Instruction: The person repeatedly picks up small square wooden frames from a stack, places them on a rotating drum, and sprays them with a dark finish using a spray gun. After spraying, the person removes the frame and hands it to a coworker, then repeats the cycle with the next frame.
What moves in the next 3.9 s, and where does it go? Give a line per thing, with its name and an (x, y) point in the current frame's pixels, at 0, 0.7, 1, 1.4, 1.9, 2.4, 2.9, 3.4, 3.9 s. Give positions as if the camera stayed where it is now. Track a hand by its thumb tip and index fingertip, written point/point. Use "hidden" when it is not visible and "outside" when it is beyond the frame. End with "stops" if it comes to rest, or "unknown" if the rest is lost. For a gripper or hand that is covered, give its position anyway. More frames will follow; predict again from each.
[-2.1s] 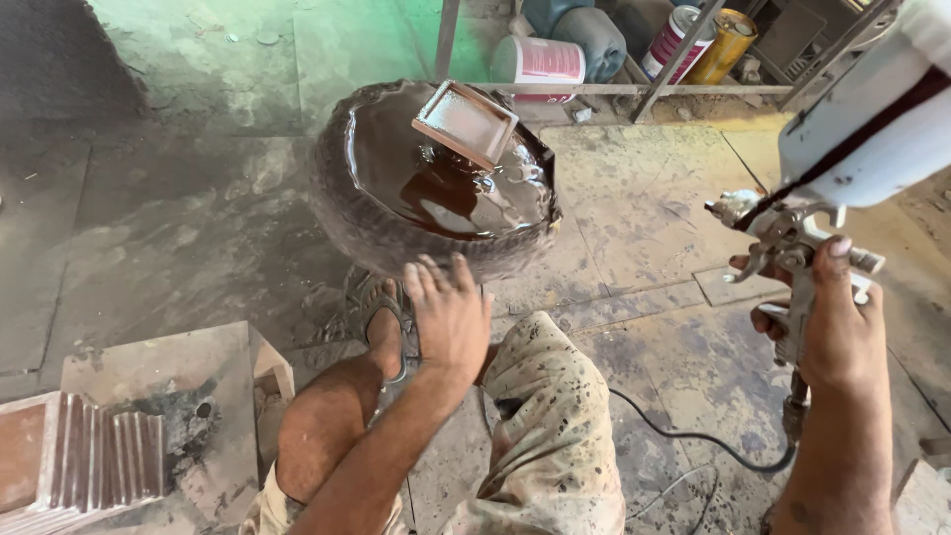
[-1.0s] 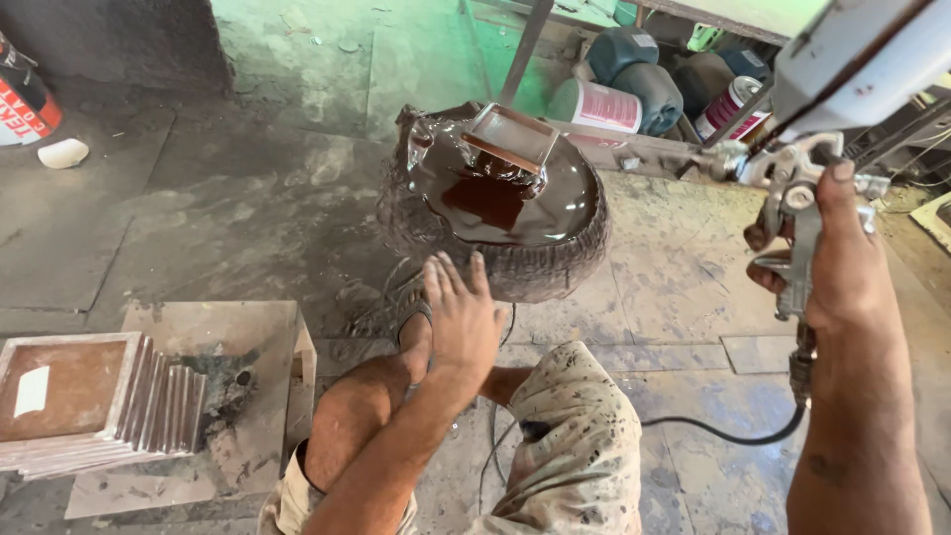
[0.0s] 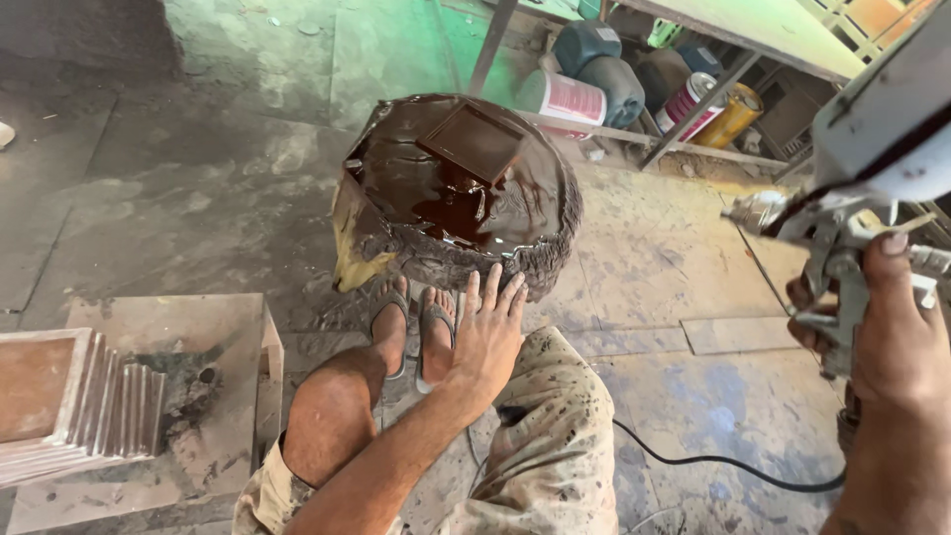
spray gun with white cup: (850, 208) (688, 209) (666, 221) (684, 234) stops
small square wooden frame: (33, 388) (33, 388) (33, 388) (48, 348) (378, 111) (379, 141) (368, 136) (362, 135) (351, 117)
left hand: (520, 335)/(519, 283) (439, 280)/(422, 253) (170, 369)/(93, 353) (75, 370)/(28, 379) (324, 160)/(329, 171) (370, 201)/(356, 193) (362, 199)/(342, 187) (350, 195)/(344, 186) (341, 183)/(333, 166)
right hand: (897, 236)/(825, 242) (681, 244)/(643, 261) (663, 256)/(628, 277) (683, 265)/(643, 280) (681, 273)/(643, 290) (684, 270)/(642, 288) (685, 271)/(641, 277) (685, 271)/(641, 285) (688, 272)/(651, 286)

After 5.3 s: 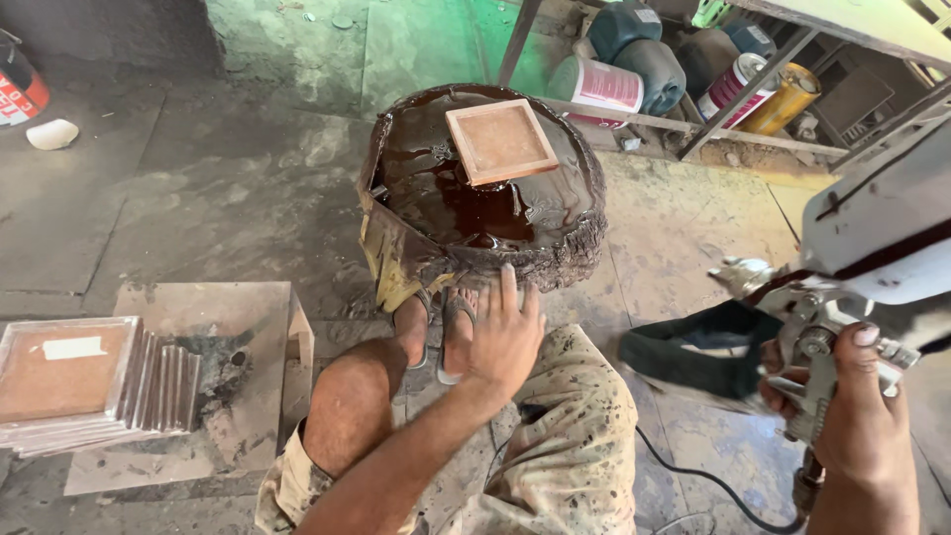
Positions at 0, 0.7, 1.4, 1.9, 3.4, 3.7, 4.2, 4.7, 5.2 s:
spray gun with white cup: (840, 290) (826, 182) (932, 174) outside (941, 95) (949, 52) (894, 65) outside (899, 101)
round paint-coated rotating drum: (483, 189) (464, 177) (492, 190) (527, 178) (513, 159) (504, 155) (484, 171) (481, 173) (493, 169)
small square wooden frame: (501, 141) (497, 131) (535, 133) (566, 114) (547, 91) (532, 92) (503, 105) (496, 116) (507, 111)
left hand: (542, 314)/(523, 284) (436, 231)/(428, 208) (406, 243)/(382, 189) (440, 246)/(428, 178) (499, 279)/(516, 221) (543, 305)/(553, 252) (487, 298)/(502, 240) (528, 315)/(542, 265) (557, 311)/(566, 268)
right hand: (864, 328)/(800, 324) (861, 224)/(780, 237) outside/(869, 210) outside outside/(873, 160) outside/(865, 104) (926, 98)/(847, 128) outside/(905, 219) (927, 130)/(841, 145)

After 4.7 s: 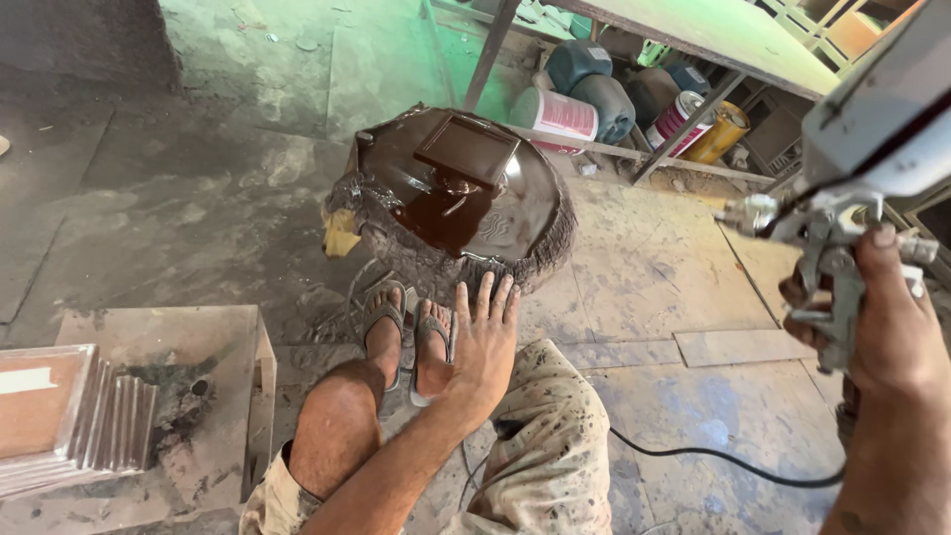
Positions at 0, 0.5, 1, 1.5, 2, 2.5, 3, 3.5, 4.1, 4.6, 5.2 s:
spray gun with white cup: (844, 201) (790, 157) (716, 235) (616, 251) (604, 253) (600, 256) (599, 268) stops
round paint-coated rotating drum: (453, 201) (464, 197) (488, 199) stops
small square wooden frame: (467, 149) (476, 145) (488, 146) stops
small square wooden frame: (33, 401) (33, 401) (33, 401) (33, 401) (33, 401) (248, 199) (396, 205) (380, 205) (359, 203) stops
left hand: (501, 331)/(513, 286) (527, 327)/(535, 287) (542, 328)/(555, 290) (381, 275)/(362, 240) (137, 407)/(110, 394) (253, 255)/(230, 241) (410, 235)/(405, 235) (414, 239)/(400, 236) (398, 240)/(377, 232) (396, 242)/(372, 231) (394, 242)/(369, 227)
right hand: (879, 227)/(801, 246) (809, 181)/(752, 188) (701, 269)/(672, 293) (614, 288)/(605, 315) (598, 289)/(594, 319) (597, 288)/(594, 310) (590, 301)/(582, 301) (585, 304)/(583, 297) stops

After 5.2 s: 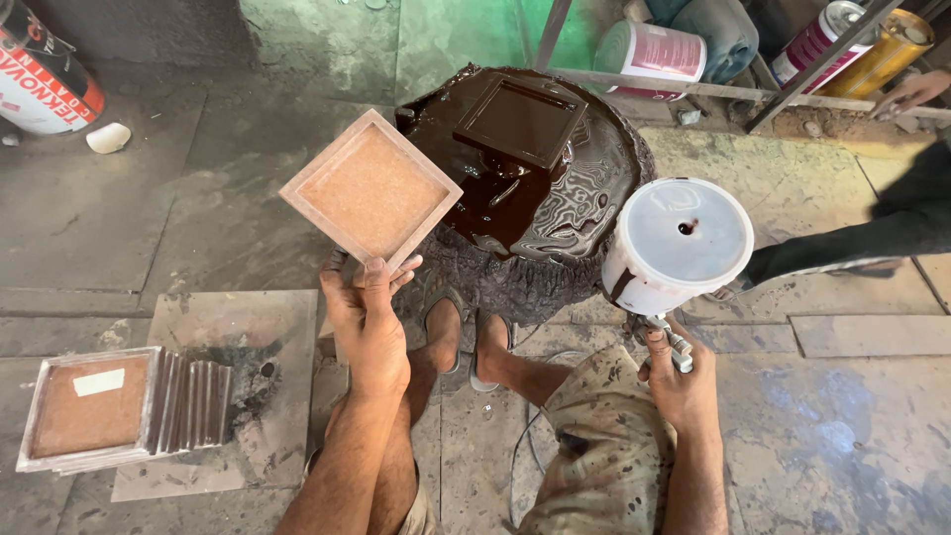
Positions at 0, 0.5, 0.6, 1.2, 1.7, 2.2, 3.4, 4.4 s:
spray gun with white cup: (667, 285) (668, 285) (668, 283) (670, 283) (676, 281) (789, 291) outside outside
round paint-coated rotating drum: (525, 187) (525, 187) (525, 187) (525, 187) (525, 187) (525, 187) (495, 204) (524, 221)
small square wooden frame: (370, 193) (373, 187) (384, 183) (381, 197) (416, 173) (525, 117) (513, 136) (567, 157)
left hand: (376, 264)/(355, 240) (385, 265)/(364, 240) (386, 265)/(364, 236) (372, 260)/(374, 243) (403, 233)/(392, 205) (489, 140)/(495, 139) (545, 366)/(521, 303) (430, 292)/(413, 239)
right hand: (649, 327)/(655, 307) (650, 327)/(655, 312) (650, 327)/(654, 314) (653, 325)/(651, 316) (659, 325)/(650, 327) (784, 345)/(740, 343) outside/(904, 241) outside

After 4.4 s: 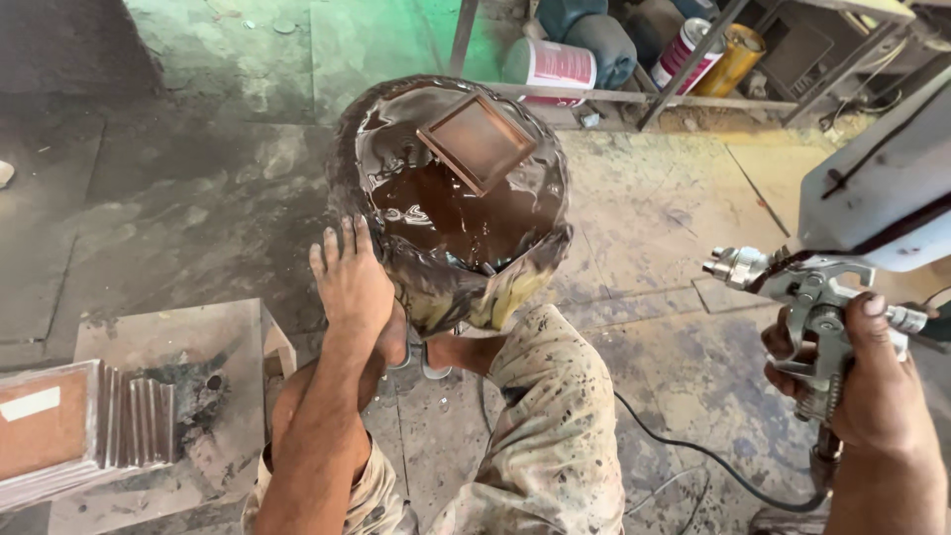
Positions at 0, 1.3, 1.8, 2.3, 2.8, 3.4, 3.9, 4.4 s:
spray gun with white cup: (840, 267) (808, 153) (815, 94) (817, 86) (821, 90) (556, 193) stops
round paint-coated rotating drum: (449, 198) (457, 170) (456, 161) (434, 163) (441, 161) (433, 164) stops
small square wooden frame: (477, 141) (496, 116) (486, 105) (457, 100) (449, 98) (451, 94) (444, 91) (444, 91)
small square wooden frame: (37, 424) (37, 424) (37, 424) (37, 424) (37, 424) (37, 424) (37, 424) (115, 259)
left hand: (374, 263)/(354, 218) (438, 281)/(428, 232) (492, 297)/(499, 252) (472, 297)/(490, 244) (484, 300)/(494, 250) (457, 277)/(454, 229) (138, 369)/(98, 347) (70, 261)/(44, 280)
right hand: (877, 288)/(803, 288) (837, 178)/(770, 198) (834, 115)/(765, 133) (843, 111)/(786, 130) (844, 122)/(788, 143) (559, 241)/(557, 276) (550, 240)/(554, 253) (552, 245)/(556, 279)

